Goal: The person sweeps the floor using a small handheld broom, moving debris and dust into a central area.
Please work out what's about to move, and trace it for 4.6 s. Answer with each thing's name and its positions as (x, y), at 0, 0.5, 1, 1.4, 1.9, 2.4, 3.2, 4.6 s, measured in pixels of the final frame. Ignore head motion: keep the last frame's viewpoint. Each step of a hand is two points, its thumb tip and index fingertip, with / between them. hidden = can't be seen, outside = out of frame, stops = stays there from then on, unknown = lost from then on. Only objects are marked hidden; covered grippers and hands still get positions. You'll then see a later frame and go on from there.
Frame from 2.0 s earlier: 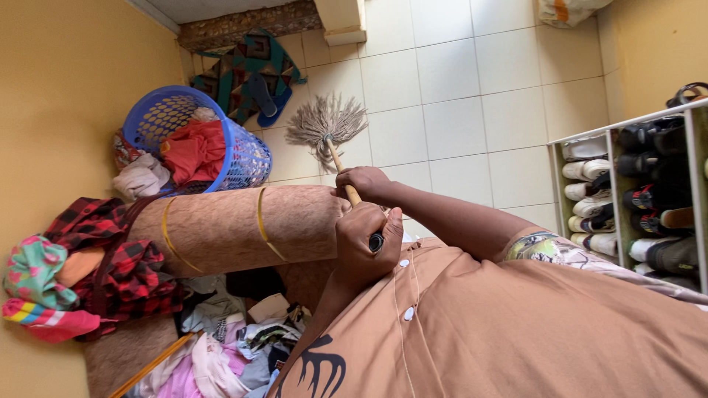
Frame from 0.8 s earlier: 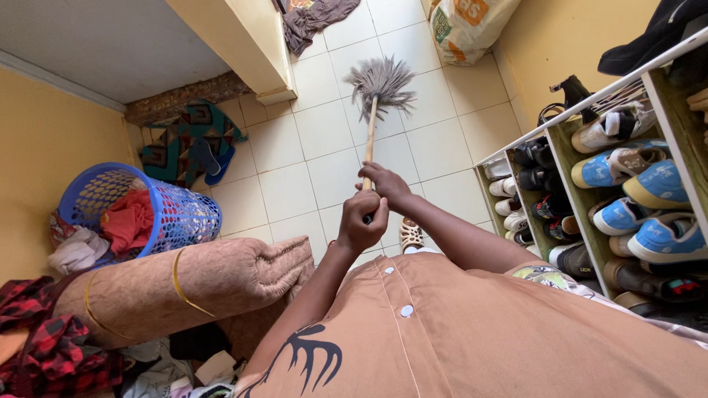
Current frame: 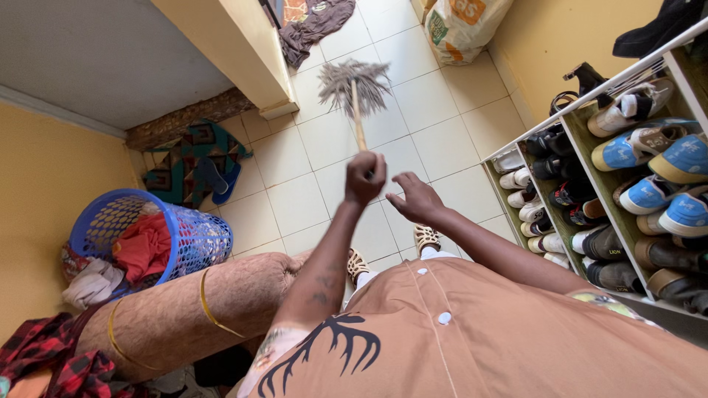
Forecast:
grey string mop with wooden handle: (357, 115) (339, 128) (365, 174) (423, 113) (547, 104) (547, 82) (466, 125) (545, 151)
left hand: (380, 156)/(373, 170) (382, 190)/(372, 209) (393, 228)/(380, 245) (465, 179)/(445, 184) (506, 149)/(490, 159) (530, 139)/(512, 143) (443, 160)/(432, 176) (560, 171)/(531, 183)
right hand: (388, 196)/(396, 180) (390, 201)/(396, 185) (342, 211)/(359, 213) (403, 154)/(412, 157) (478, 137)/(486, 141) (481, 122)/(486, 127) (400, 155)/(413, 167) (462, 168)/(470, 177)

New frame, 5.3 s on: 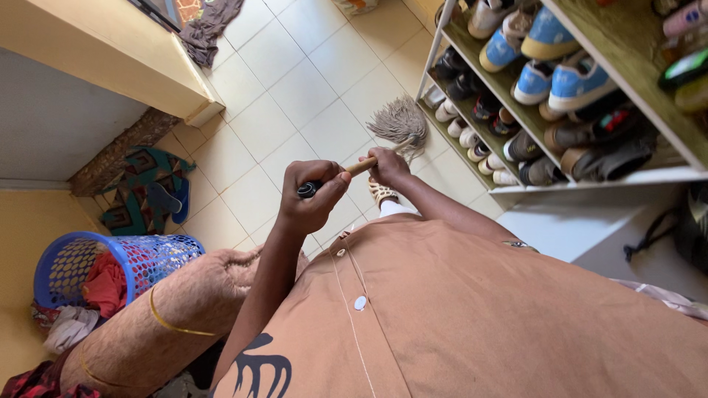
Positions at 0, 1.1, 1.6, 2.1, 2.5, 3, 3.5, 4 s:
grey string mop with wooden handle: (391, 146) (444, 231) (422, 178) (404, 214) (415, 278) (384, 217) (355, 271) (258, 357)
left hand: (346, 171)/(316, 193) (400, 304)/(380, 329) (461, 291)/(451, 314) (444, 300)/(441, 325) (457, 363)/(452, 389) (427, 321)/(409, 339) outside outside
right hand: (360, 159)/(371, 165) (395, 228)/(405, 230) (387, 207)/(394, 195) (378, 256)/(384, 245) (394, 302)/(392, 289) (370, 250)/(383, 245) (331, 294)/(346, 291) (278, 366)/(284, 356)

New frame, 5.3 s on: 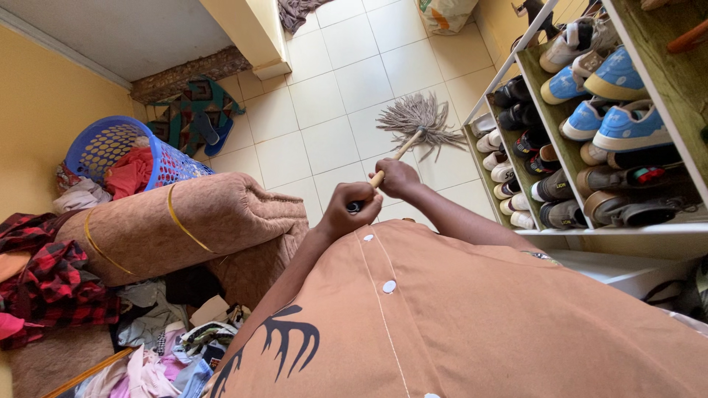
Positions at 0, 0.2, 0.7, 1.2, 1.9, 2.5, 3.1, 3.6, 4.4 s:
grey string mop with wooden handle: (412, 140) (430, 137) (463, 105) (445, 56) (307, 21) (322, 10) outside outside outside
left hand: (379, 200)/(360, 209) (396, 189)/(375, 201) (461, 162)/(447, 173) (460, 152)/(451, 150) (312, 88)/(298, 98) (313, 35)/(299, 48) (422, 9)/(414, 15) outside outside
right hand: (368, 175)/(380, 177) (377, 169)/(389, 175) (413, 151)/(422, 155) (427, 133)/(431, 119) (306, 89)/(303, 97) (300, 68)/(317, 76) (394, 36)/(402, 34) (379, 26)/(387, 25) (402, 25)/outside

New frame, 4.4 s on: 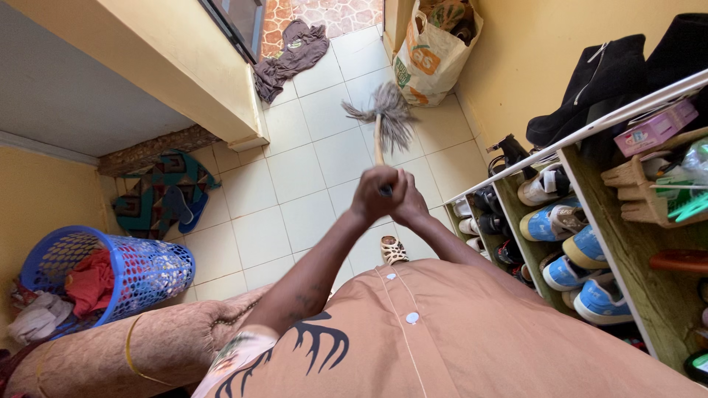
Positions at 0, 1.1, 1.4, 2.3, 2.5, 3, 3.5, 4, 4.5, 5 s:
grey string mop with wooden handle: (378, 127) (319, 211) (312, 210) (233, 225) (196, 299) (186, 329) (247, 297) (324, 276) (345, 337) (355, 369)
left hand: (402, 174)/(390, 187) (314, 262)/(305, 288) (317, 263)/(312, 284) (268, 281)/(259, 297) (224, 341)/(211, 362) outside (232, 389)/(219, 397) (307, 366)/(294, 373) outside outside
right hand: (379, 203)/(390, 168) (316, 251)/(308, 225) (312, 250)/(308, 239) (300, 287)/(308, 273) (266, 304)/(274, 277) (204, 342)/(226, 335) (251, 310)/(270, 308) (319, 308)/(316, 292) (330, 355)/(326, 336) (339, 371)/(343, 359)

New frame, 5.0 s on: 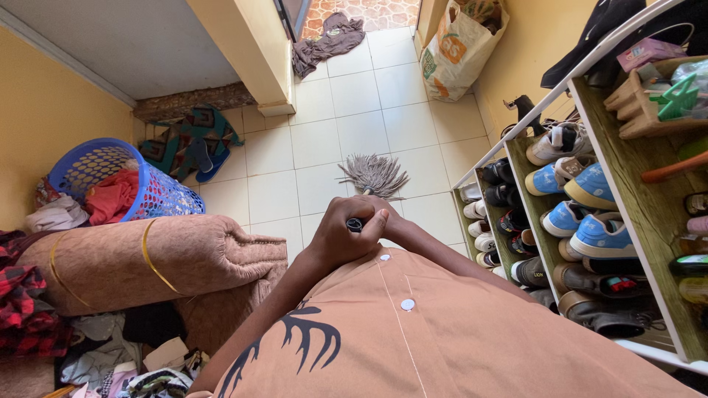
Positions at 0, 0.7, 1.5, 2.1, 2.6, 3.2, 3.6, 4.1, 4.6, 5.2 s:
grey string mop with wooden handle: (371, 185) (336, 189) (285, 159) (303, 129) (338, 102) (377, 45) (384, 40) (369, 63) (318, 133) (262, 185)
left hand: (380, 213)/(363, 230) (344, 210)/(338, 224) (267, 211)/(255, 220) (274, 197)/(269, 203) (317, 156)/(315, 156) (372, 101)/(368, 104) (374, 100)/(370, 102) (349, 123)/(347, 127) (282, 154)/(275, 167) (220, 201)/(226, 217)
right hand: (348, 219)/(353, 214) (317, 225)/(323, 219) (267, 191)/(281, 197) (285, 200)/(284, 187) (317, 163)/(318, 155) (366, 134)/(374, 123) (372, 131)/(380, 125) (344, 143)/(353, 127) (292, 170)/(305, 172) (255, 228)/(257, 219)

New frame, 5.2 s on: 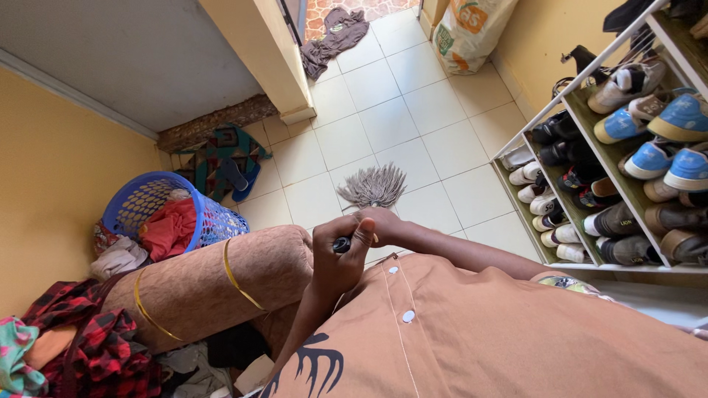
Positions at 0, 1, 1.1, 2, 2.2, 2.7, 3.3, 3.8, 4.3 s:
grey string mop with wooden handle: (373, 197) (506, 291) (500, 306) (399, 387) (422, 384) (519, 317) (424, 289) (425, 280) (517, 243)
left hand: (374, 223)/(372, 239) (526, 381)/(494, 396) (523, 392)/outside outside outside outside outside (496, 382)/(467, 392) (500, 345)/(490, 351)
right hand: (355, 243)/(353, 233) (448, 304)/(461, 306) (444, 311)/(457, 312) (384, 396)/(385, 383) (400, 386)/(403, 374) (465, 315)/(473, 311) (388, 307)/(402, 308) (401, 300)/(414, 300) (467, 285)/(466, 267)

